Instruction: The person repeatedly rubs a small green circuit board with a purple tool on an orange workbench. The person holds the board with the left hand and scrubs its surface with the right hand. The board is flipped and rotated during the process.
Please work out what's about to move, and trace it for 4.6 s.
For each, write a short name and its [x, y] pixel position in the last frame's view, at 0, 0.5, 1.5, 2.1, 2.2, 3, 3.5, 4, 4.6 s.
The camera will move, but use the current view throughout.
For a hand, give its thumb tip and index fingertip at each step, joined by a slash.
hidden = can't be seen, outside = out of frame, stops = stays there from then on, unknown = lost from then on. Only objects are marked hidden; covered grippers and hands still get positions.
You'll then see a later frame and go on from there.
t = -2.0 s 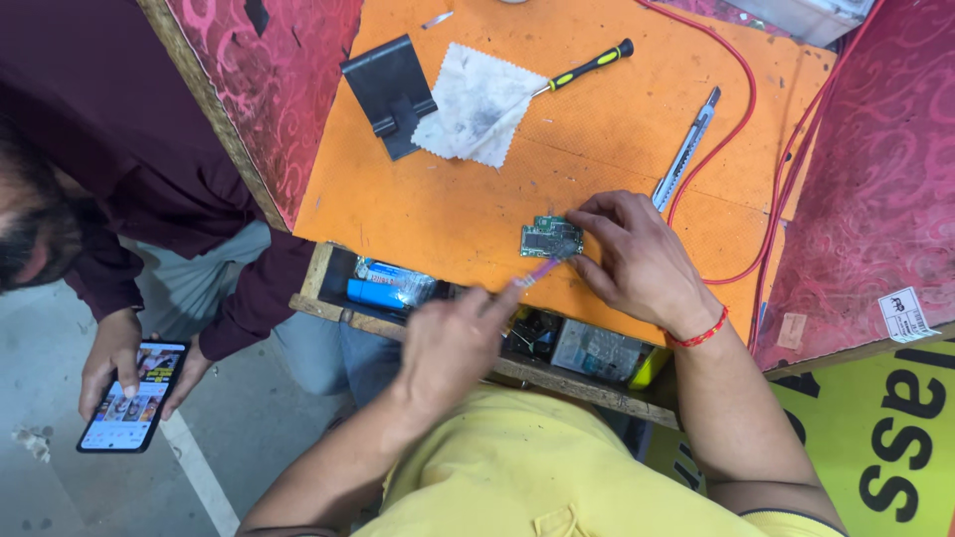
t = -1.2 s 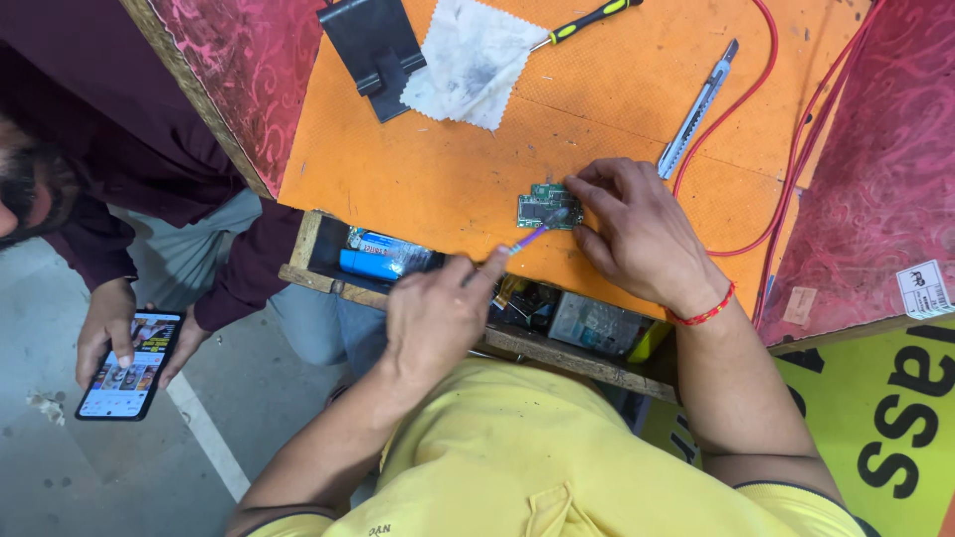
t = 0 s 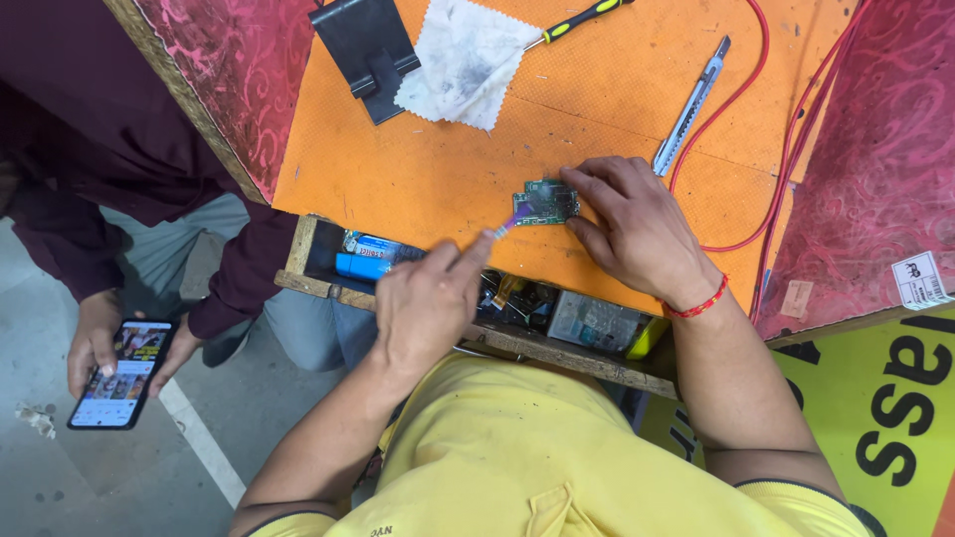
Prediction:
small green circuit board: [545, 203] [546, 203] [551, 204] [547, 201] [553, 206] [555, 194] [551, 189] [563, 190] [548, 189]
purple toothbrush: [498, 233] [507, 236] [505, 232] [529, 248] [505, 226] [638, 176] [589, 190] [569, 208] [586, 203]
left hand: [474, 269]/[486, 238] [481, 273]/[493, 242] [478, 268]/[493, 236] [490, 281]/[515, 246] [484, 266]/[496, 233] [559, 282]/[558, 254] [540, 221]/[523, 193] [550, 220]/[521, 193] [535, 221]/[522, 180]
right hand: [572, 227]/[565, 171] [574, 227]/[563, 177] [582, 227]/[568, 179] [584, 228]/[570, 177] [584, 229]/[570, 179] [619, 192]/[612, 178] [608, 255]/[580, 199] [602, 234]/[571, 191] [606, 249]/[573, 196]

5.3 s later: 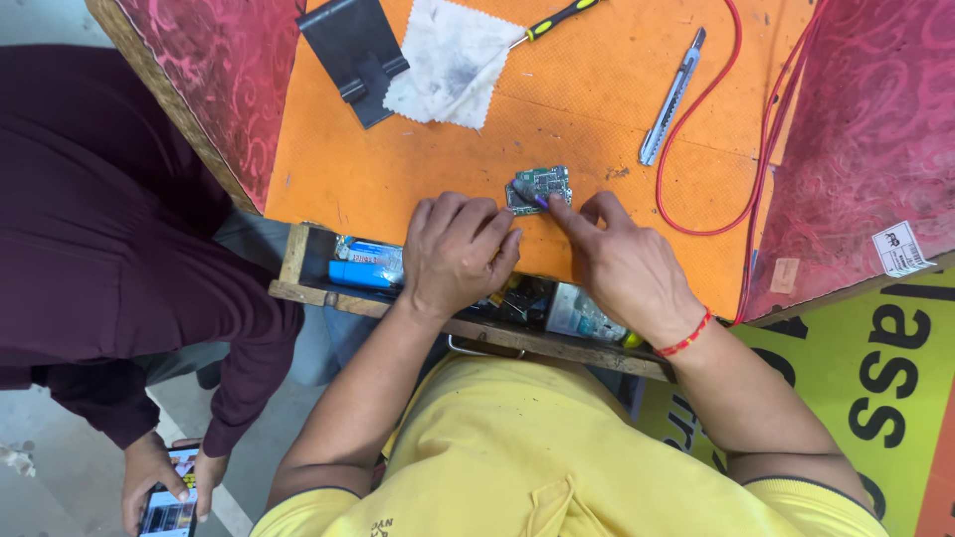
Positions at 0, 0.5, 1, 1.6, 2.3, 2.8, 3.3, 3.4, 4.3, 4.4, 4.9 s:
purple toothbrush: [557, 209] [548, 223] [562, 227] [553, 214] [552, 226] [580, 212] [566, 195] [553, 208] [556, 229] [569, 211] [568, 209]
left hand: [516, 232]/[510, 217] [513, 233]/[511, 224] [512, 232]/[510, 223] [511, 237]/[507, 230] [512, 228]/[500, 189] [511, 231]/[502, 199] [511, 229]/[508, 215] [510, 231]/[507, 219] [512, 224]/[499, 180] [514, 228]/[501, 182] [511, 224]/[500, 194]

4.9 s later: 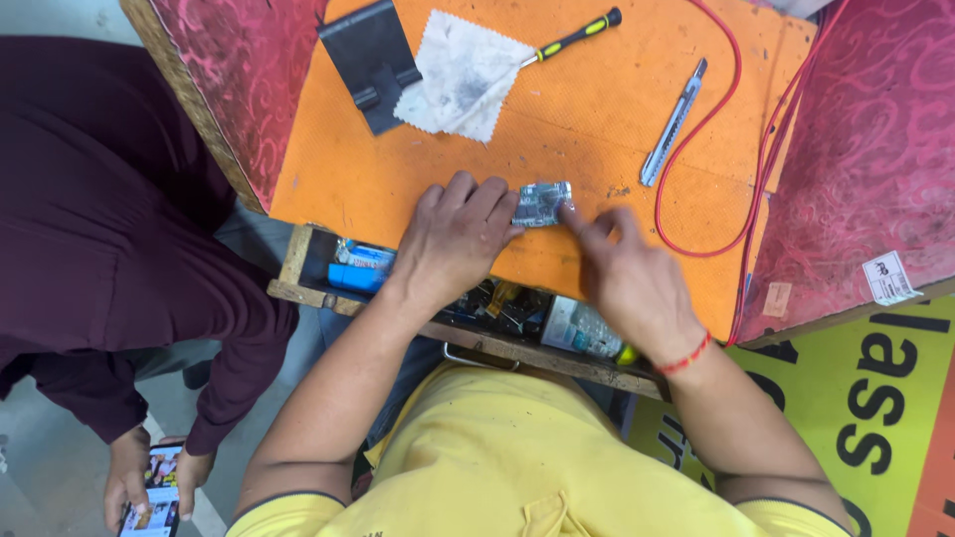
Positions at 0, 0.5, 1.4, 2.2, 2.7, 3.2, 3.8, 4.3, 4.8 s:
purple toothbrush: [576, 224] [589, 218] [572, 218] [569, 228] [570, 228] [568, 229] [569, 228] [575, 205] [579, 203]
left hand: [520, 237]/[511, 207] [517, 236]/[512, 204] [517, 241]/[508, 210] [517, 255]/[515, 238] stops

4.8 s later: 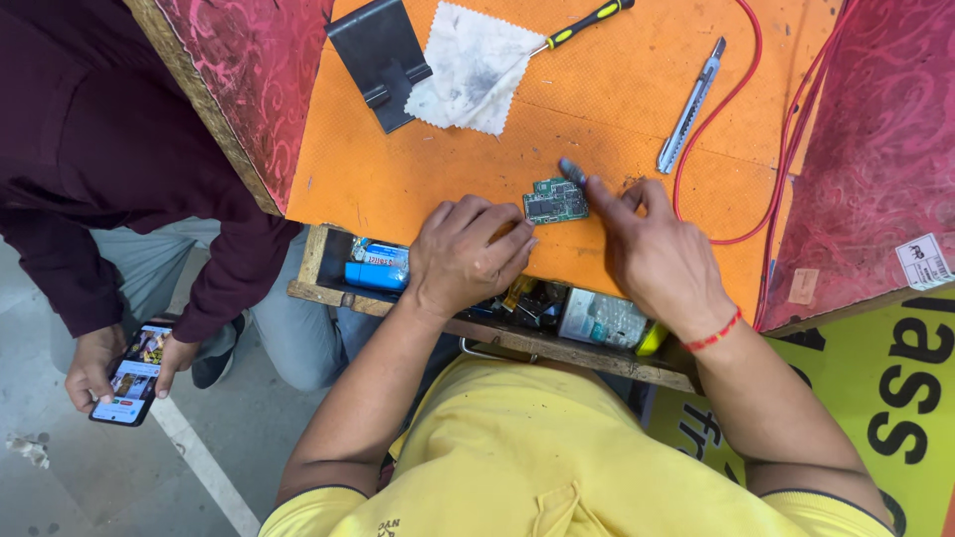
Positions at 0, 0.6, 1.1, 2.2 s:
purple toothbrush: [597, 194] [591, 220] [597, 215] [590, 224]

